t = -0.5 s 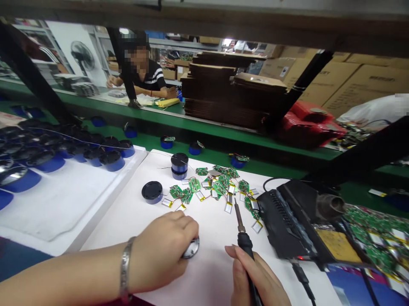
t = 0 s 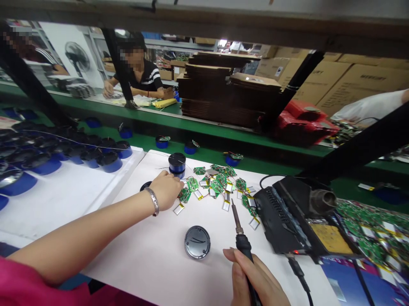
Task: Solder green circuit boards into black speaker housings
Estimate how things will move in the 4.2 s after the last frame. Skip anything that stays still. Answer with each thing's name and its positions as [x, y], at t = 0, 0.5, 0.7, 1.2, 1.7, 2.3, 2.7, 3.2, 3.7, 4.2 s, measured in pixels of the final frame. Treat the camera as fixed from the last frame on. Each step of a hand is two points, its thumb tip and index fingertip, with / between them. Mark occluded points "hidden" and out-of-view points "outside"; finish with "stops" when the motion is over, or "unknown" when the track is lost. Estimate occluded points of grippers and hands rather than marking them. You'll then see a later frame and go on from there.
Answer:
black soldering iron: hidden [250, 249] [248, 248] [250, 255] [262, 257] [256, 258] [240, 263] [236, 261] stops
round black speaker housing: [197, 242] [197, 242] [197, 242] [197, 242] [198, 241] [197, 247] [201, 250] stops
green circuit board with battery: [179, 191] [184, 191] [198, 213] [212, 230] [226, 229] [222, 229] [209, 238] [205, 250] [204, 242] [205, 243]
left hand: [172, 195]/[178, 194] [184, 191]/[182, 193] [204, 205]/[202, 201] [215, 227]/[209, 214] [211, 275]/[198, 222] [199, 266]/[203, 228] [199, 244]/[204, 251] [204, 245]/[208, 251] [205, 249]/[206, 258] [207, 254]/[207, 264]

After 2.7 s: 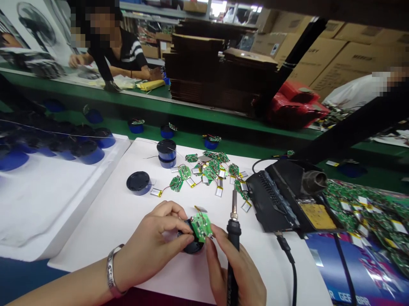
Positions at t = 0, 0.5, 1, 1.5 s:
green circuit board with battery: [201, 226] [198, 238] [197, 230] [198, 231]
left hand: [191, 232]/[197, 239] [196, 233]/[201, 239] [198, 236]/[199, 246] [199, 242]/[199, 252]
right hand: [212, 242]/[219, 231] [210, 245]/[212, 235] [211, 245]/[212, 237] [214, 248]/[211, 240]

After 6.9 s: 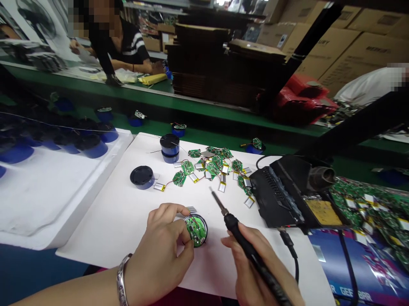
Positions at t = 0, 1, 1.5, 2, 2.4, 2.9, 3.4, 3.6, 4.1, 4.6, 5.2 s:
black soldering iron: [248, 248] [265, 261] [255, 271] [259, 268] [262, 252] [225, 250] [239, 234] [237, 234] [234, 237] [260, 216] [243, 199]
round black speaker housing: [196, 232] [196, 231] [196, 232] [196, 231] [196, 231] [197, 231] [204, 193] [209, 131] [195, 131] [186, 126] [186, 126]
green circuit board with battery: [196, 230] [195, 229] [196, 230] [196, 230] [196, 231] [197, 230] [207, 190] [212, 128] [201, 125] [187, 120] [187, 120]
left hand: [184, 240]/[187, 249] [183, 243]/[187, 250] [183, 245]/[186, 251] [183, 244]/[186, 250] [183, 244]/[187, 250] [188, 240]/[188, 249] [199, 200]/[194, 202] [206, 143]/[199, 140] [206, 121]/[201, 118] [156, 166]/[149, 164] [145, 190]/[139, 192]
right hand: [235, 245]/[235, 226] [243, 249]/[253, 260] [240, 258]/[253, 273] [246, 255]/[258, 275] [248, 241]/[252, 240] [214, 241]/[209, 228] [228, 235]/[230, 224] [227, 235]/[226, 225] [226, 231]/[229, 223] [241, 199]/[244, 189] [229, 182]/[226, 180]

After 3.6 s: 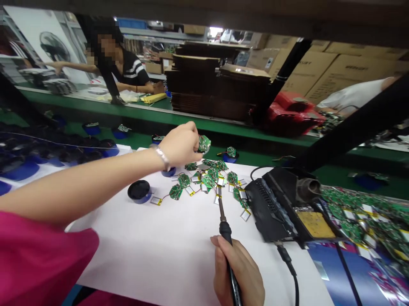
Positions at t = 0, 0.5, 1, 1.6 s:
black soldering iron: [228, 248] [225, 251] [249, 228] [235, 212]
round black speaker housing: [201, 147] [190, 146] [178, 144] [178, 144]
green circuit board with battery: [203, 144] [193, 142] [180, 139] [180, 139]
left hand: [199, 157]/[192, 155] [200, 136]/[196, 134] [151, 181]/[145, 179] [140, 205]/[135, 206]
right hand: [220, 250]/[217, 238] [219, 245]/[219, 236] [231, 211]/[234, 202] [220, 195]/[219, 193]

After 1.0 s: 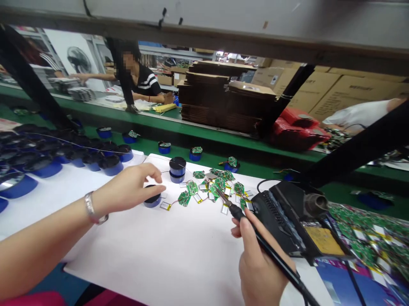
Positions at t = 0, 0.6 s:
black soldering iron: [259, 238] [243, 222]
left hand: [167, 186]/[160, 184] [155, 208]/[148, 210]
right hand: [241, 220]/[244, 212] [230, 204]/[227, 202]

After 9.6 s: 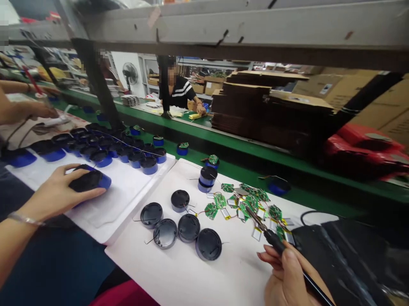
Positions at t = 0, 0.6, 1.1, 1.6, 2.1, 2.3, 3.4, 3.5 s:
black soldering iron: [288, 257] outside outside outside outside outside outside outside
round black speaker housing: hidden [263, 296] [235, 295] stops
green circuit board with battery: hidden hidden hidden [261, 212] [289, 275] [311, 285] outside outside
right hand: [284, 249]/[283, 243] [362, 299]/[355, 286] outside outside [296, 300]/[325, 289] outside outside outside

